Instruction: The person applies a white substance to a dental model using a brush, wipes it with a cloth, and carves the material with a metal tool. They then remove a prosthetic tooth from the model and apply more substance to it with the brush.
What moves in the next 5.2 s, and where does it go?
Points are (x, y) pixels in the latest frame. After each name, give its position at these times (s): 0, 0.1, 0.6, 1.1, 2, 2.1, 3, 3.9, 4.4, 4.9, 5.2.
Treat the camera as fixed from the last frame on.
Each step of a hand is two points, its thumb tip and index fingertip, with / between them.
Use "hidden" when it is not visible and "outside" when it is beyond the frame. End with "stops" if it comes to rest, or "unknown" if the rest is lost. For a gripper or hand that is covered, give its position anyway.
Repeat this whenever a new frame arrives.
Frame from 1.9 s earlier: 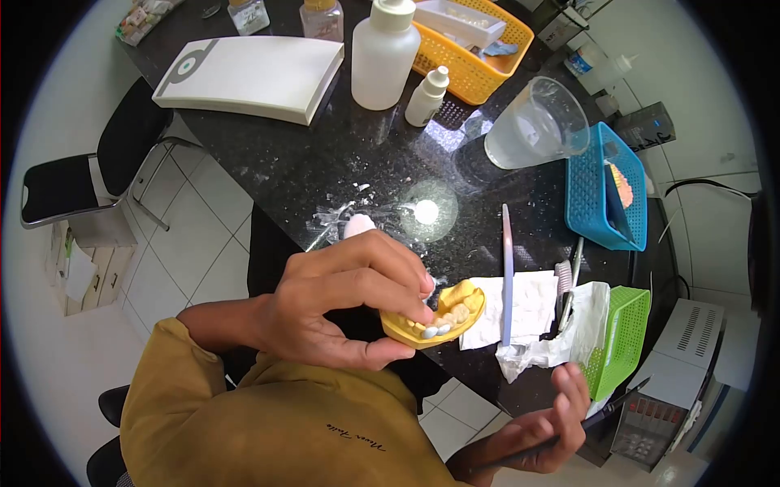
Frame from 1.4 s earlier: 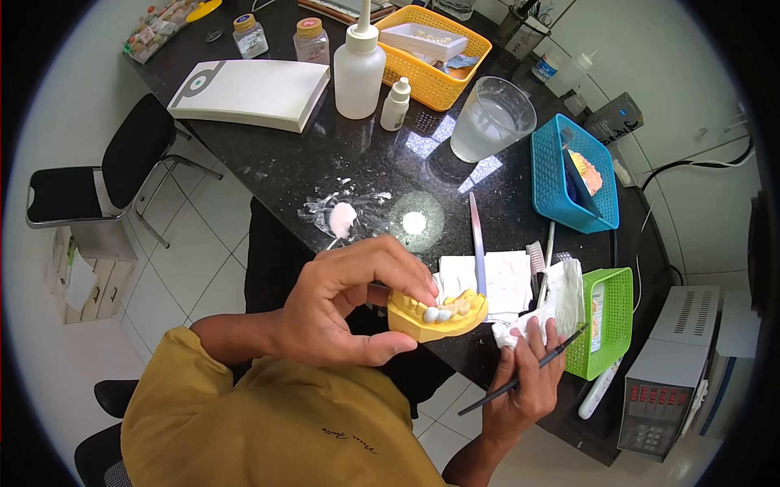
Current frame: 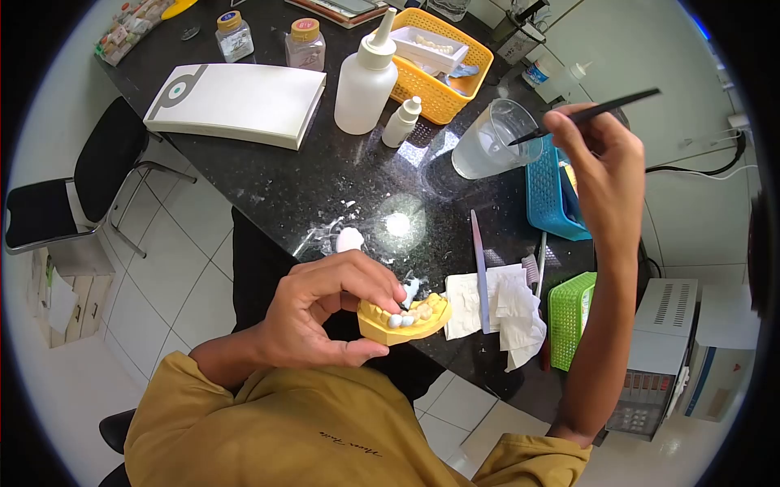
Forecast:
yellow dental model: (402, 323) (396, 317) (389, 313) (368, 317) (364, 318) (365, 318) (373, 320) stops
black thin brush: (583, 116) (570, 112) (505, 361) (481, 359) (476, 349) (475, 349) (470, 360) stops
left hand: (386, 357)/(390, 308) (382, 352)/(383, 296) (358, 342)/(379, 274) (342, 329)/(365, 282) (340, 321)/(368, 291) (343, 320)/(371, 289) (349, 328)/(386, 283) stops
right hand: (553, 114)/(556, 116) (534, 119)/(541, 122) (489, 339)/(497, 326) (463, 340)/(469, 330) (456, 331)/(465, 326) (453, 332)/(463, 328) (472, 370)/(481, 349) (464, 368)/(474, 349) (466, 367)/(475, 350) unknown

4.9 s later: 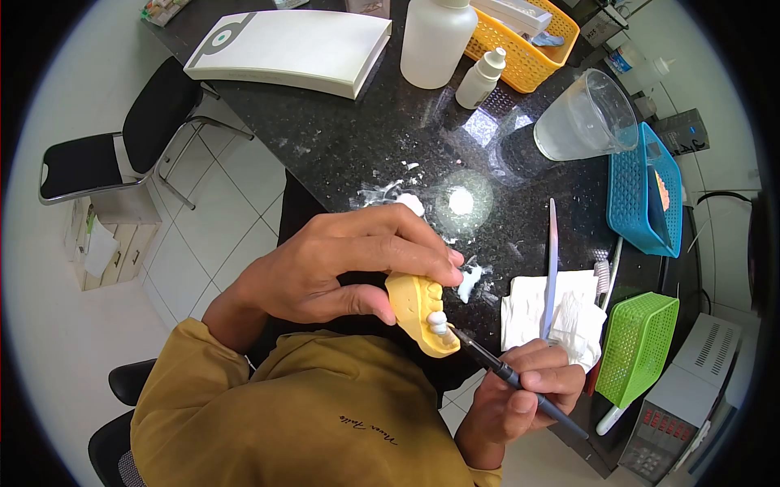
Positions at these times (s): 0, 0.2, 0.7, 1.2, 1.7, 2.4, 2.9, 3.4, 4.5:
yellow dental model: (420, 315) (421, 315) (426, 315) (438, 305) (444, 278) (446, 279) (446, 290) hidden (455, 286)
black thin brush: (518, 380) (518, 381) (559, 374) (539, 376) (533, 371) (532, 371) (514, 374) (509, 371) (514, 383)
left hand: (391, 323)/(446, 272) (390, 324)/(445, 273) (396, 332)/(441, 273) (400, 335)/(423, 267) (416, 311)/(419, 245) (417, 311)/(422, 247) (412, 323)/(429, 251) unknown

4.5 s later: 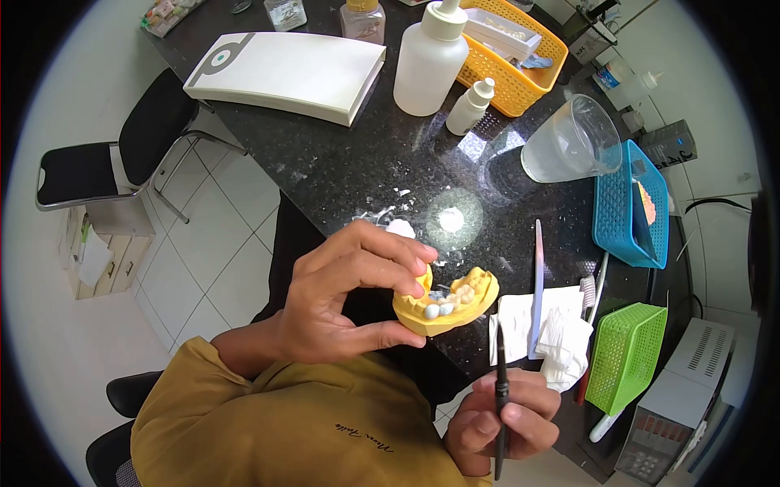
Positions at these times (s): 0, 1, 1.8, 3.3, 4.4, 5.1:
yellow dental model: (444, 307) (446, 304) (451, 293) (450, 291) (446, 307) (447, 305)
black thin brush: (501, 396) (475, 391) (478, 399) (476, 391) (482, 397) (531, 387)
left hand: (421, 348)/(420, 290) (425, 345)/(420, 293) (429, 333)/(425, 300) (429, 328)/(426, 297) (416, 318)/(421, 305) (408, 307)/(418, 308)
right hand: (477, 415)/(513, 402) (444, 394)/(485, 394) (449, 401)/(487, 403) (454, 392)/(485, 391) (463, 408)/(492, 399) (500, 407)/(535, 398)

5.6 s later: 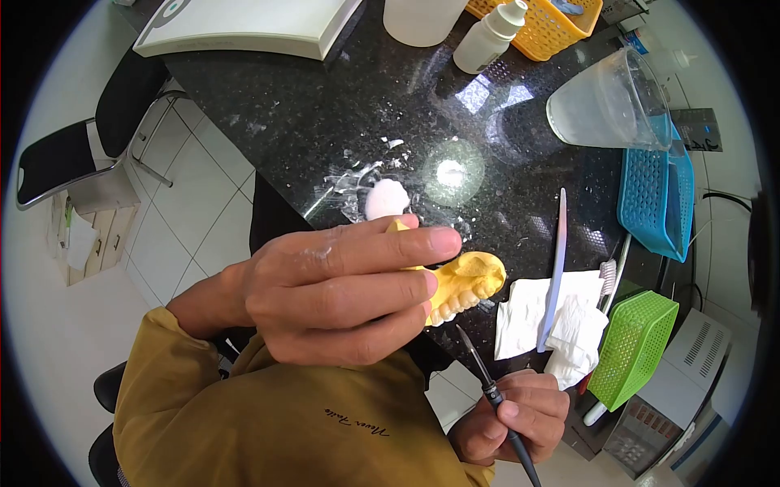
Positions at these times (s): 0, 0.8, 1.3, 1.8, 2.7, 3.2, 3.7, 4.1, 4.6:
black thin brush: (498, 404) (495, 399) (493, 399) (500, 405) (520, 390) (516, 390) (491, 397) stops
right hand: (472, 401)/(502, 405) (466, 394)/(497, 394) (467, 397)/(499, 398) (484, 406)/(509, 402) (499, 362)/(516, 355) (493, 386)/(515, 377) (464, 402)/(499, 398) (457, 398)/(494, 394) (460, 396)/(495, 394)

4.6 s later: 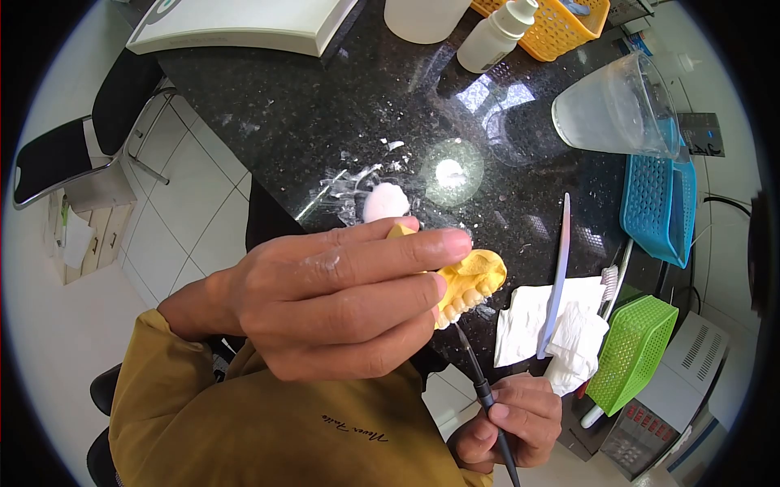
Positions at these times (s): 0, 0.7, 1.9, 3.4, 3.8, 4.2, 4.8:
yellow dental model: (466, 282) (465, 282) (513, 409) (484, 424) (483, 420) (488, 420) (497, 420)
black thin brush: (490, 405) (486, 404) (595, 387) (570, 466) (586, 475) (586, 457) (604, 449)
crumpled white tissue: (576, 346) (576, 346) (576, 352) (528, 389) (532, 400) (526, 384) (543, 381)
left hand: (414, 283)/(412, 303) (413, 285)/(413, 303) (468, 438)/(511, 369) (468, 445)/(509, 395) (468, 442)/(509, 390) (465, 435)/(503, 391) (464, 437)/(501, 392)
right hand: (459, 405)/(495, 404) (457, 405)/(491, 402) (573, 359)/(589, 349) (524, 422)/(541, 424) (543, 435)/(564, 430) (530, 424)/(547, 414) (586, 420)/(586, 402)

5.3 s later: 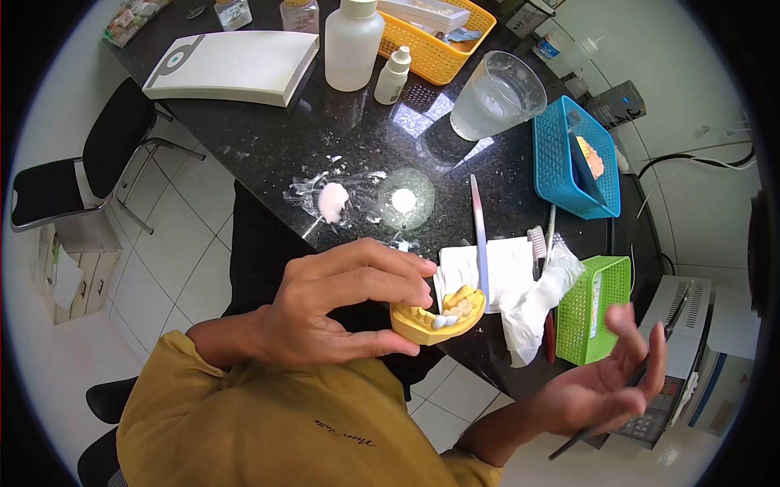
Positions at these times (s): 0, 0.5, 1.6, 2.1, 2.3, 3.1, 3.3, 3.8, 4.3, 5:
yellow dental model: (436, 319) (411, 285) (412, 283) (413, 284) (413, 283) (403, 277) stops
black thin brush: (634, 380) (483, 364) (450, 355) (450, 356) (456, 362) (488, 327) stops
left hand: (412, 353)/(424, 295) (391, 325)/(391, 261) (394, 328)/(388, 270) (395, 330)/(389, 269) (396, 329)/(390, 267) (379, 307)/(390, 243) (378, 307)/(392, 246) (379, 311)/(391, 248) stops
right hand: (640, 406)/(661, 317) (463, 378)/(489, 353) (418, 356)/(456, 351) (419, 355)/(454, 353) (421, 357)/(455, 354) (500, 331)/(502, 317) stops

